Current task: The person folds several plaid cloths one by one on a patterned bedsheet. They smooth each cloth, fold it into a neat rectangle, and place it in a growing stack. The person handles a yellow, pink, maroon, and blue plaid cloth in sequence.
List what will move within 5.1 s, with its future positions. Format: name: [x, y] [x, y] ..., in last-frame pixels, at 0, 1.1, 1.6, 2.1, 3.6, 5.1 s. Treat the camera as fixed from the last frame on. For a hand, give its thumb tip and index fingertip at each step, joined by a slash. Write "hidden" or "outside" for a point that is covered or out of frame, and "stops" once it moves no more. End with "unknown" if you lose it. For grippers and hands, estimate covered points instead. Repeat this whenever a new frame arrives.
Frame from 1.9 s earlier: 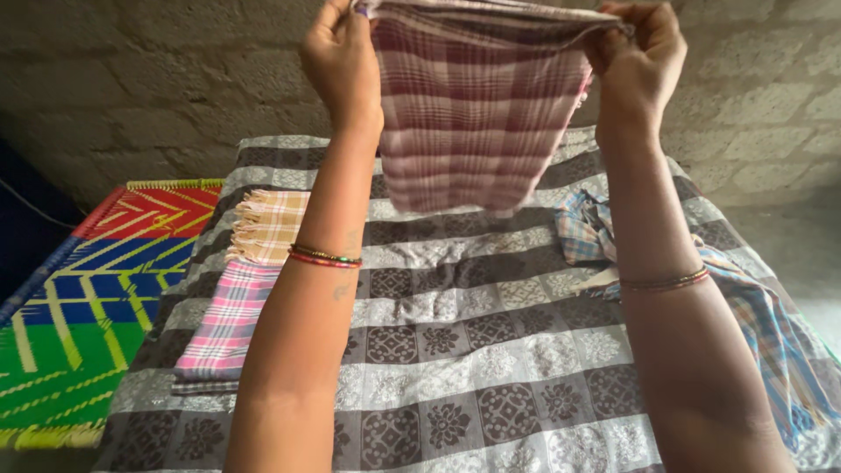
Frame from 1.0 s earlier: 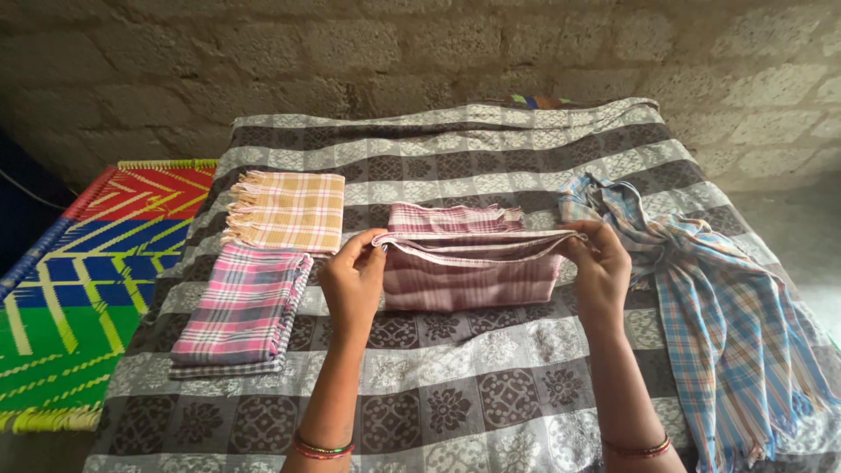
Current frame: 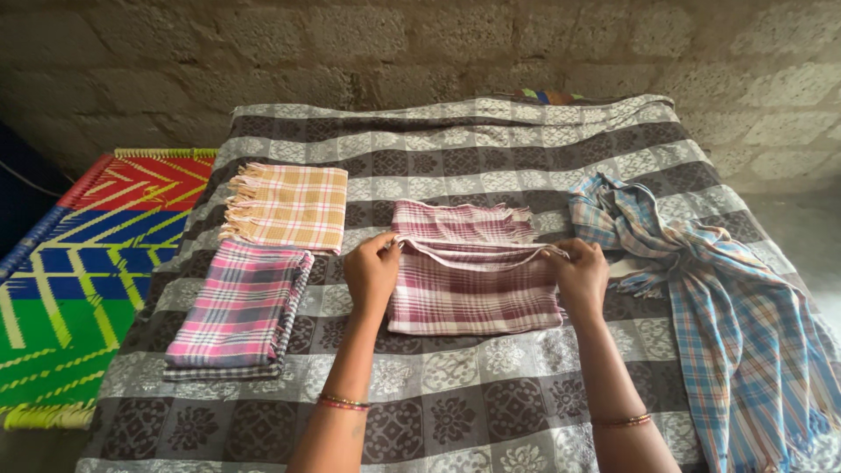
maroon and white plaid cloth: [473, 269] [467, 255] stops
left hand: [395, 245]/[392, 234] [406, 214]/[403, 203] [409, 227]/[404, 203] [422, 232]/[424, 223] [437, 242]/[418, 212] [442, 264]/[408, 236]
right hand: [546, 252]/[558, 248] [522, 211]/[526, 210] [521, 221]/[524, 213] [513, 226]/[520, 213] [474, 233]/[500, 209] [487, 259]/[510, 236]

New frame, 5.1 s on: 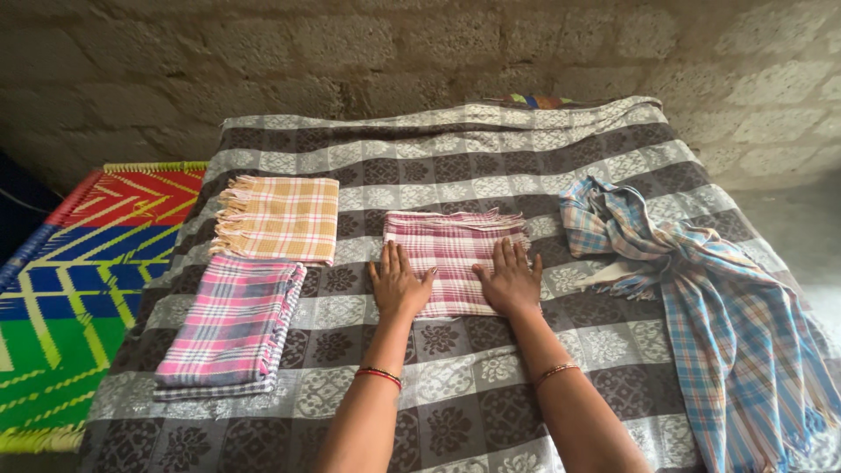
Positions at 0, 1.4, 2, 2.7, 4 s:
maroon and white plaid cloth: [455, 263] [455, 263] [455, 263] [458, 260] [486, 257]
left hand: [432, 270]/[397, 243] [432, 249]/[412, 220] [402, 252]/[385, 231] [398, 246]/[392, 247] [504, 239]/[494, 223]
right hand: [476, 264]/[499, 240] [448, 246]/[464, 222] [426, 241]/[448, 220] [452, 231]/[448, 216] [545, 238]/[505, 235]

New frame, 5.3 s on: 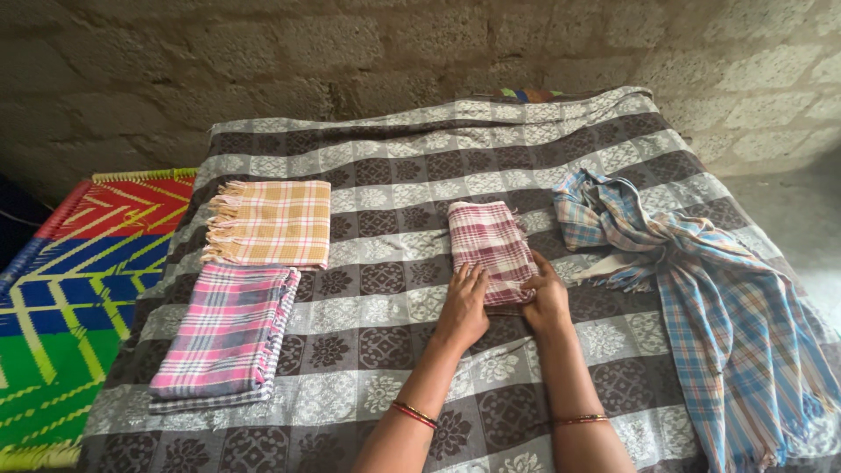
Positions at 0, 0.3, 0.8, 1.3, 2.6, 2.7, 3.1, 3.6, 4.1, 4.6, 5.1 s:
left hand: [477, 303]/[485, 270] [473, 304]/[490, 272] [482, 305]/[486, 277] [487, 296]/[491, 288] [476, 302]/[491, 278] [477, 302]/[492, 277] [476, 298]/[494, 274] [478, 305]/[485, 275] [479, 310]/[486, 276] [474, 293]/[462, 263] [462, 293]/[474, 271]
right hand: [524, 284]/[526, 248] [528, 292]/[535, 252] [480, 278]/[470, 263] [459, 261]/[453, 244] [457, 231]/[483, 203] [457, 231]/[484, 202] [469, 232]/[496, 204] [508, 249]/[524, 223] [520, 311]/[492, 282] [476, 318]/[488, 272] [497, 301]/[483, 270]

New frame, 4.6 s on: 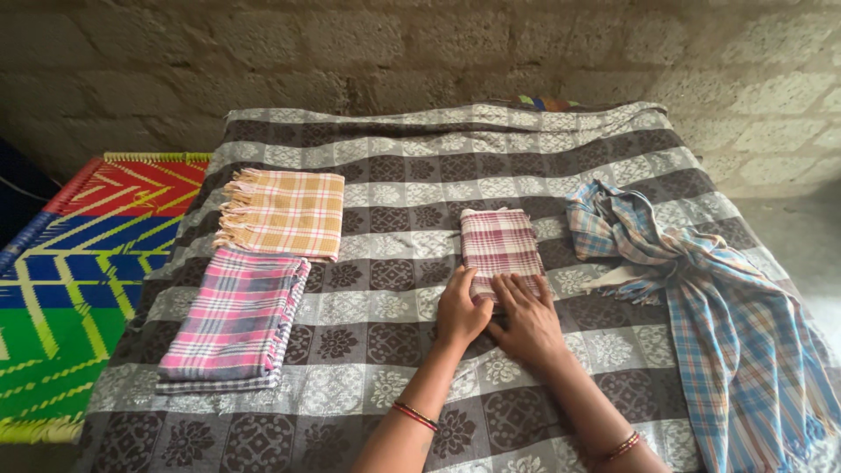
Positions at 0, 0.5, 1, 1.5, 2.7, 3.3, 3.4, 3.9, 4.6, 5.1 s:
maroon and white plaid cloth: [503, 259] [504, 257] [500, 264] [487, 264] [464, 278] [471, 293] [472, 293] [469, 299] [464, 308] [460, 308]
left hand: [483, 296]/[473, 266] [471, 296]/[485, 275] [468, 276]/[470, 264] [430, 261]/[469, 259] [511, 293]/[497, 260] [438, 274]/[423, 262] [432, 278]/[414, 266] [433, 306]/[427, 281] [429, 338]/[417, 300] [507, 377]/[492, 345]
right hand: [485, 321]/[499, 276] [506, 305]/[494, 274] [497, 291]/[476, 285] [479, 299]/[468, 272] [522, 273]/[484, 256] [508, 287]/[491, 285] [501, 306]/[494, 285] [499, 317]/[493, 293] [491, 332]/[486, 293] [449, 326]/[432, 309]

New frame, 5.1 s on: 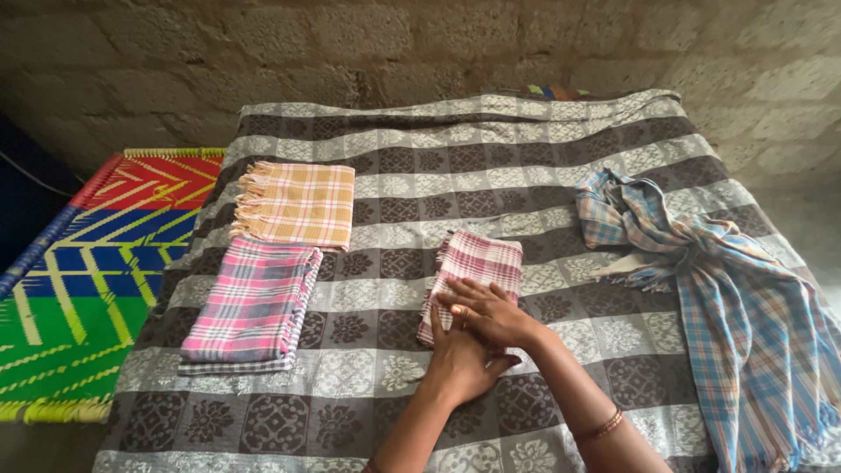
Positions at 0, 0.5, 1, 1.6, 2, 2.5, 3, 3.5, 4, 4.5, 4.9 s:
maroon and white plaid cloth: [472, 290] [472, 290] [472, 290] [472, 290] [472, 292] [472, 292] [437, 280] [354, 277] [270, 278] [220, 282] [222, 293]
left hand: [514, 360]/[500, 330] [500, 365]/[489, 320] [483, 346]/[502, 319] [439, 311]/[409, 286] [448, 314]/[421, 288] [452, 329]/[418, 303] [414, 321]/[389, 291] [335, 325]/[306, 297] [255, 336]/[215, 310] [193, 342]/[151, 318] [197, 348]/[156, 324]
right hand: [457, 311]/[441, 295] [459, 275]/[458, 251] [463, 270]/[465, 244] [493, 250]/[530, 232] [502, 250]/[505, 255] [505, 258]/[503, 262] [477, 240]/[474, 239] [398, 226]/[395, 228] [317, 219]/[314, 220] [271, 217]/[266, 218] [263, 233]/[259, 221]

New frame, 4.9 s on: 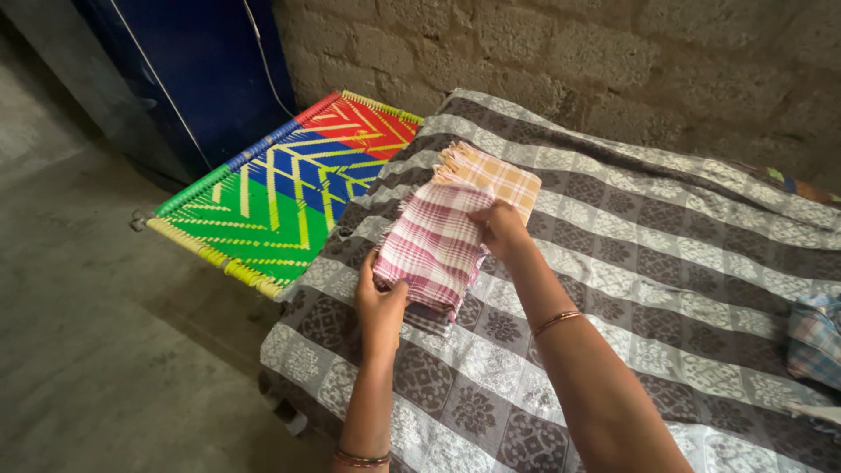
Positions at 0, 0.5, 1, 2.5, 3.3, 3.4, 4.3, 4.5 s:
left hand: [404, 283]/[382, 248] [407, 285]/[385, 250] [404, 293]/[367, 258] [480, 321]/[440, 265] [612, 352]/[602, 307] [628, 357]/[617, 312] [649, 385]/[642, 347] [649, 386]/[642, 346]
right hand: [473, 210]/[471, 198] [478, 226]/[476, 216] [476, 231]/[487, 193] [486, 269]/[497, 248] [616, 336]/[630, 323] [625, 343]/[636, 336] [665, 377]/[707, 365] [701, 380]/[747, 365]

